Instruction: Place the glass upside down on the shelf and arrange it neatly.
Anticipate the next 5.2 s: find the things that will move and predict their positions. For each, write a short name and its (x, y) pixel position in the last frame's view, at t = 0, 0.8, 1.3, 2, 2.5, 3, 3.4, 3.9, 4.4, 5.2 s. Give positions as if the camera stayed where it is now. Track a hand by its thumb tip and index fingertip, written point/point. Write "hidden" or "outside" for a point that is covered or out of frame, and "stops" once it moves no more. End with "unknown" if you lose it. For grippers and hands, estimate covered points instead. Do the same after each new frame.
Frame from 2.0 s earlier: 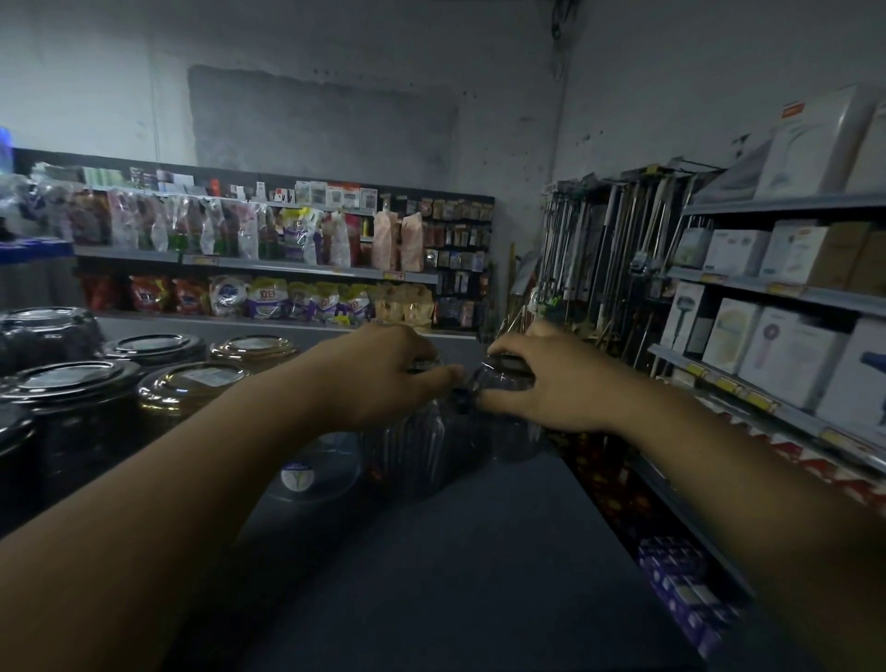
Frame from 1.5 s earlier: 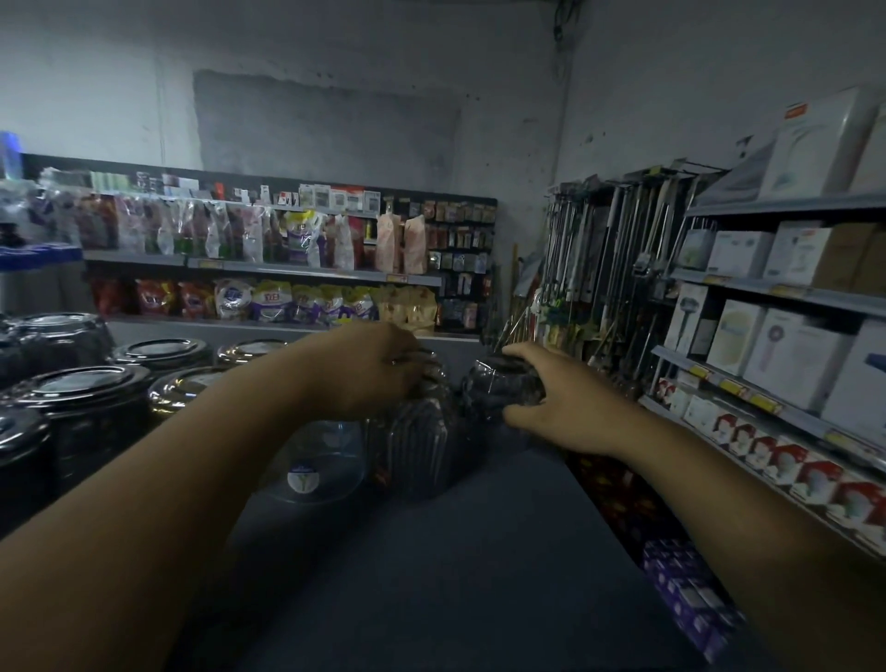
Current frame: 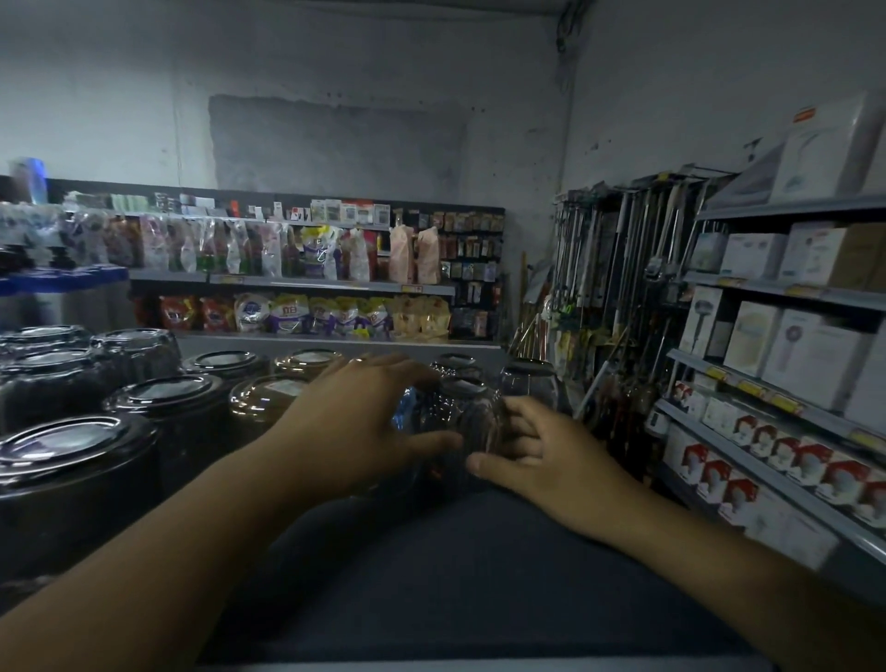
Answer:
dark glass mug with handle: (69, 506) (69, 506) (69, 506) (69, 506) (69, 506) (69, 506) (69, 506) (69, 506) (88, 505) (107, 502)
left hand: (467, 437)/(450, 373) (477, 369)/(469, 377) (471, 362)/(456, 378) (376, 415)/(381, 375) (323, 342)/(337, 336) (243, 419)/(280, 377) (241, 407)/(278, 374) outside outside outside
right hand: (457, 463)/(475, 407) (505, 414)/(539, 358) (508, 406)/(534, 362) (389, 358)/(379, 362) (390, 356)/(376, 360) (318, 335)/(295, 335) (311, 357)/(298, 361) (151, 375)/(146, 374) outside/(59, 471) outside/(99, 467)

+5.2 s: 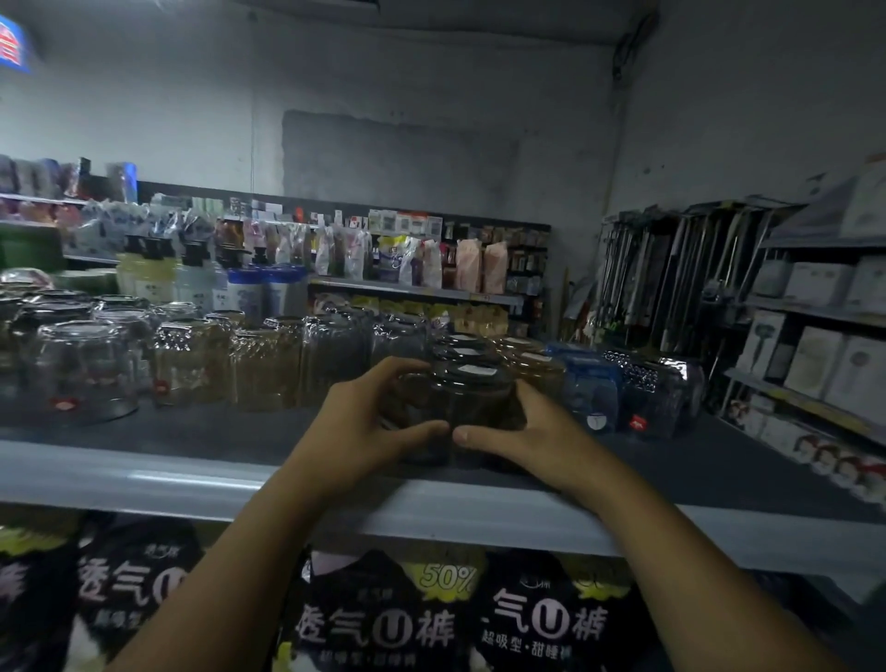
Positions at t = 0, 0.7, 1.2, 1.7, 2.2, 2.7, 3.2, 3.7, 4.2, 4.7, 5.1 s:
left hand: (442, 430)/(431, 365) (464, 428)/(422, 361) (460, 430)/(421, 362) (466, 425)/(424, 358) (464, 425)/(423, 360) (469, 424)/(423, 358) (307, 351)/(302, 316) (325, 348)/(334, 317) (345, 309)/(357, 313) (341, 307)/(345, 321) (340, 303)/(336, 323)
right hand: (454, 430)/(472, 390) (511, 401)/(481, 411) (498, 411)/(480, 398) (513, 353)/(468, 333) (504, 358)/(462, 348) (461, 393)/(464, 371) (426, 355)/(437, 332) (386, 345)/(397, 324) (401, 309)/(397, 308) (400, 311)/(401, 321) (398, 309)/(408, 328)

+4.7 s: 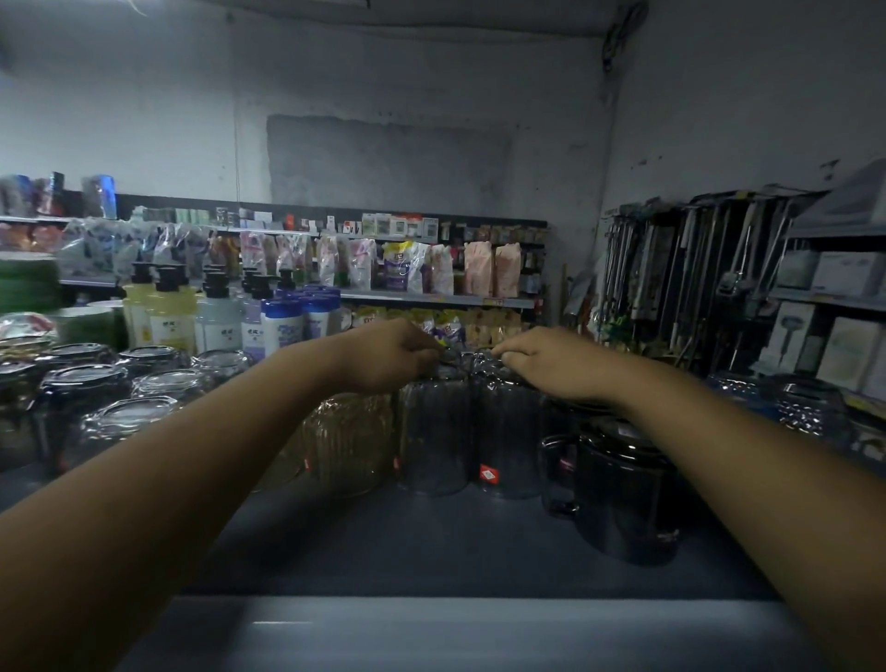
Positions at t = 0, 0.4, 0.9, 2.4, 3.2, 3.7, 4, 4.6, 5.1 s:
clear glass with red sticker: (127, 430) (127, 430) (127, 430) (136, 469) (101, 464) (96, 474) (102, 466) (99, 474) (96, 474)
left hand: (437, 352)/(434, 365) (437, 349)/(427, 370) (266, 374)/(276, 355) (107, 538)/(81, 428) outside/(55, 445) (13, 541)/(86, 450) (22, 553)/(103, 460) (15, 537)/(68, 487) outside/(71, 469)
right hand: (505, 352)/(498, 361) (504, 351)/(511, 370) (330, 429)/(339, 376) (216, 473)/(243, 412) (27, 532)/(142, 475) outside/(162, 465) outside/(146, 464) (49, 529)/(119, 473) (41, 536)/(112, 488)

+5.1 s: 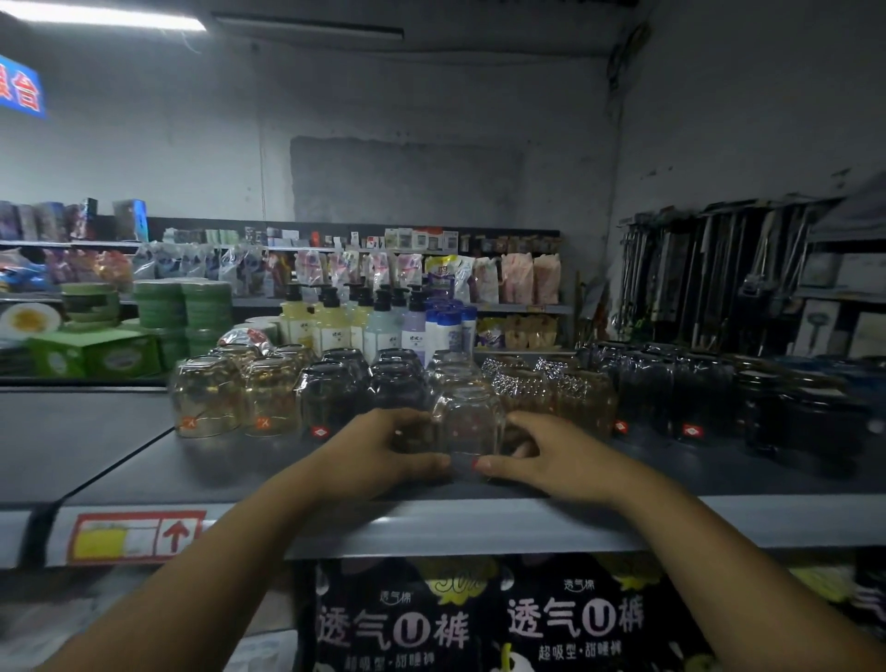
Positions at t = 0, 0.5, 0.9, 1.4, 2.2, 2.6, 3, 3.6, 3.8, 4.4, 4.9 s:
left hand: (450, 464)/(447, 427) (294, 380)/(299, 358) (317, 406)/(332, 353) (317, 408)/(330, 363) (340, 353)/(352, 352) (341, 353)/(354, 351) (338, 348)/(346, 348) (198, 346)/(208, 332) (213, 346)/(231, 338) (211, 349)/(233, 346) (208, 349)/(228, 346)
right hand: (475, 464)/(478, 439) (421, 370)/(413, 364) (383, 392)/(388, 359) (382, 399)/(388, 371) (394, 351)/(394, 353) (398, 354)/(405, 367) (390, 352)/(399, 363) (269, 340)/(271, 327) (267, 344)/(277, 333) (273, 345)/(287, 360) (263, 341)/(274, 364)

